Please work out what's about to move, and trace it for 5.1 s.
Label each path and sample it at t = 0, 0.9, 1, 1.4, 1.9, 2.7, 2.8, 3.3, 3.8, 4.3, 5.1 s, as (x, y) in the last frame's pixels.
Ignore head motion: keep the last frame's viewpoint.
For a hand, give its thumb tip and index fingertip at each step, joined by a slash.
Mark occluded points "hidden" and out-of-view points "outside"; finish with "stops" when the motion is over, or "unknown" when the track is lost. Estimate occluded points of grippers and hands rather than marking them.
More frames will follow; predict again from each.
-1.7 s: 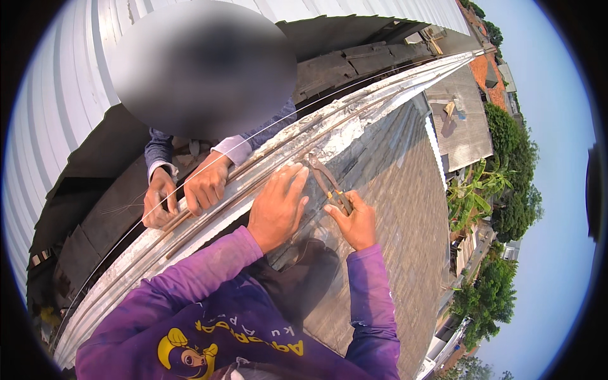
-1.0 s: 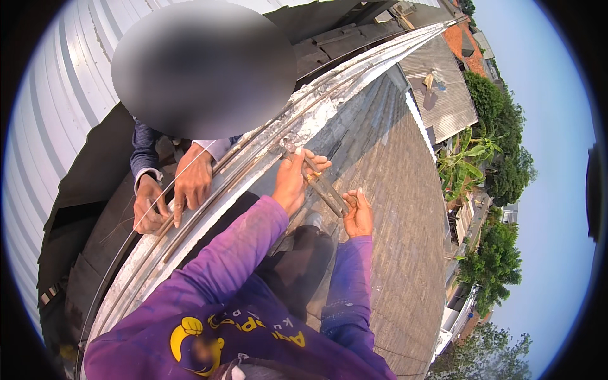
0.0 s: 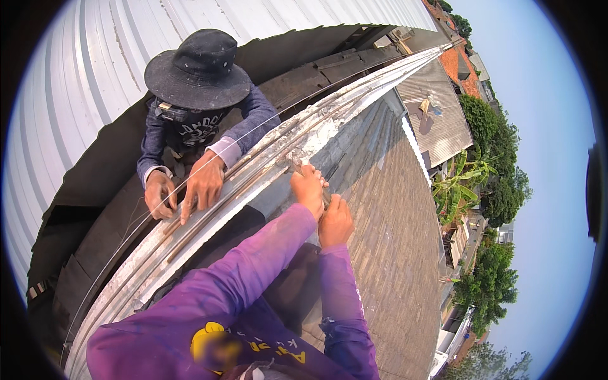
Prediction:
metal pincer pliers with yellow bands: (314, 180) (312, 188) (314, 196) (311, 184) (297, 230) (302, 287) (312, 303) hidden hidden hidden hidden
thin piece of tie wire: hidden hidden hidden hidden hidden (260, 296) (265, 305) (257, 291) (283, 285) (325, 280) (216, 305)
left hand: (305, 158)/(312, 168) (307, 163)/(312, 170) (303, 170)/(310, 174) (310, 174)/(314, 176) (293, 214)/(290, 217) (290, 244)/(285, 248) (292, 243)/(287, 250) (288, 234)/(292, 237) (294, 247)/(297, 251) (324, 277)/(322, 276) (179, 254)/(175, 233)
right hand: (326, 208)/(334, 193) (313, 213)/(318, 208) (310, 219)/(311, 213) (302, 213)/(309, 201) (288, 243)/(302, 242) (289, 299)/(301, 304) (294, 313)/(301, 317) (228, 340)/(230, 343) (240, 341)/(241, 343) (333, 312)/(328, 300) (218, 237)/(211, 225)

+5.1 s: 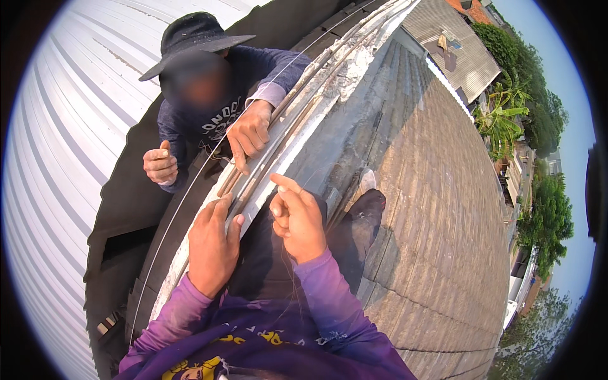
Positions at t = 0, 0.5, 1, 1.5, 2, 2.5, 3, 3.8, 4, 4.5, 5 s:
metal pincer pliers with yellow bands: hidden hidden hidden hidden hidden hidden (334, 312) (364, 303) (404, 252) (294, 193) (184, 161)
thin piece of tie wire: (293, 271) (290, 268) (287, 260) (276, 266) (283, 273) hidden hidden hidden hidden (303, 191) (331, 175)
left hand: (238, 219)/(228, 196) (233, 210)/(233, 195) (240, 197)/(236, 205) (248, 204)/(239, 196) (242, 190)/(247, 208) (240, 191)/(244, 210) (219, 177)/(220, 195) (237, 191)/(239, 208) (238, 194)/(240, 197) (250, 198)/(245, 191) (241, 190)/(244, 204)
right hand: (280, 188)/(269, 179) (267, 187)/(256, 183) (263, 176)/(258, 184) (247, 174)/(259, 187) (257, 173)/(262, 185) (426, 157)/(424, 154) (374, 295)/(372, 302) (356, 301)/(361, 305) (395, 256)/(397, 248) (298, 219)/(284, 197) (336, 190)/(312, 173)

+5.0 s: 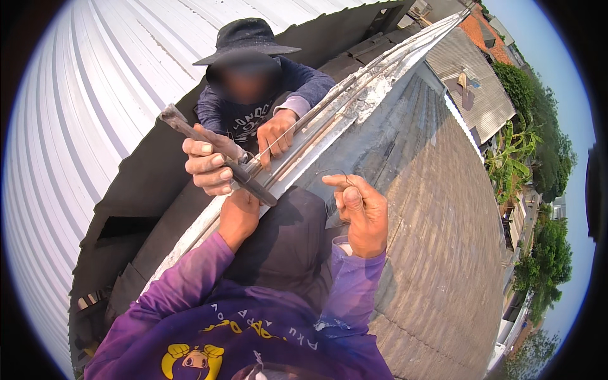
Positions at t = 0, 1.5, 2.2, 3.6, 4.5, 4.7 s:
left hand: (258, 186)/(259, 200) (261, 190)/(265, 183) (263, 195)/(266, 178) (272, 202)/(271, 181) (271, 202)/(272, 180) (268, 197)/(267, 179)
right hand: (347, 188)/(328, 176) (288, 189)/(282, 192) (281, 191)/(276, 194) (281, 202)/(288, 202) (288, 197)/(291, 195) (287, 191)/(292, 191)

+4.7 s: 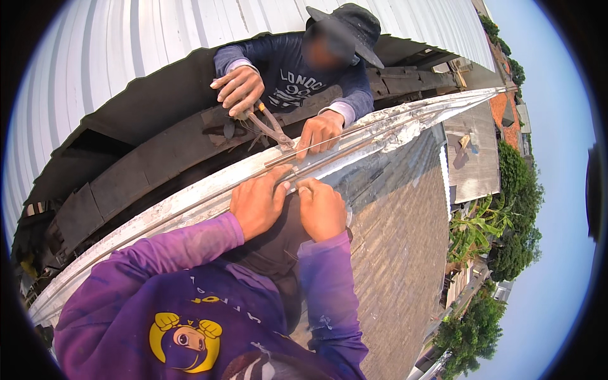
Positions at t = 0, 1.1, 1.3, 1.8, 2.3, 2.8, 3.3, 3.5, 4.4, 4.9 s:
thin piece of tie wire: hidden (291, 254) (289, 253) (289, 237) (291, 247) (294, 257) (289, 265) (289, 266) (298, 268) (289, 269)
left hand: (284, 186)/(289, 168) (282, 189)/(293, 170) (281, 190)/(292, 171) (282, 188)/(294, 165) (297, 188)/(306, 164) (287, 184)/(295, 167) (285, 187)/(291, 172) (286, 186)/(292, 171) (275, 181)/(273, 184) (277, 187)/(283, 173)
right hand: (304, 187)/(306, 188) (306, 172)/(311, 173) (308, 170)/(312, 172) (315, 169)/(313, 172) (317, 183)/(324, 170) (305, 179)/(311, 172) (302, 183)/(308, 180) (301, 182)/(308, 183) (302, 178)/(297, 184) (299, 178)/(293, 186)

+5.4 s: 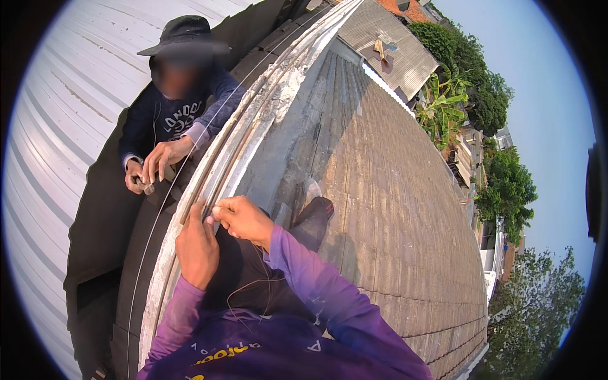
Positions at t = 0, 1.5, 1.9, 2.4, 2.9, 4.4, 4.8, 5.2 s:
metal pincer pliers with yellow bands: (143, 183) (143, 183) (143, 183) (143, 183) (143, 183) (282, 86) (337, 65) (333, 177)
thin piece of tie wire: (265, 271) (274, 239) (275, 241) (268, 231) stops
left hand: (208, 219)/(203, 206) (198, 213)/(210, 212) (204, 218)/(209, 213) (205, 219)/(216, 225) stops
right hand: (216, 211)/(219, 223) (325, 268)/(317, 261) (326, 267)/(323, 266) (349, 255)/(346, 254) (300, 168)/(292, 140) (304, 68)/(309, 72) (382, 54)/(374, 56) (372, 168)/(364, 167)

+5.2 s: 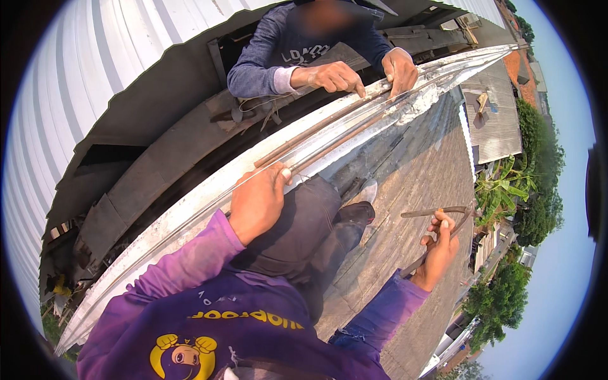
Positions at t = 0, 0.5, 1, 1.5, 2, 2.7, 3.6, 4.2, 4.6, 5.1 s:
metal pincer pliers with yellow bands: (439, 226) (413, 277) (371, 244) (347, 250) (327, 222) (330, 215) (333, 220) (330, 224) (323, 229) (314, 228)
left hand: (284, 172)/(284, 182) (285, 171)/(285, 181) (287, 169)/(287, 178) (288, 170)/(288, 179) (292, 170)/(291, 175) (291, 170)/(290, 176) (290, 169)/(289, 178) (289, 169)/(287, 177) (287, 169)/(285, 177) (311, 212)/(315, 219)
right hand: (448, 222)/(441, 215) (444, 255)/(435, 248) (363, 250)/(368, 229) (339, 273)/(346, 249) (357, 227)/(360, 206) (362, 217)/(365, 206) (356, 216)/(357, 193) (341, 224)/(343, 214) (318, 238)/(319, 233) (317, 251)/(309, 242)

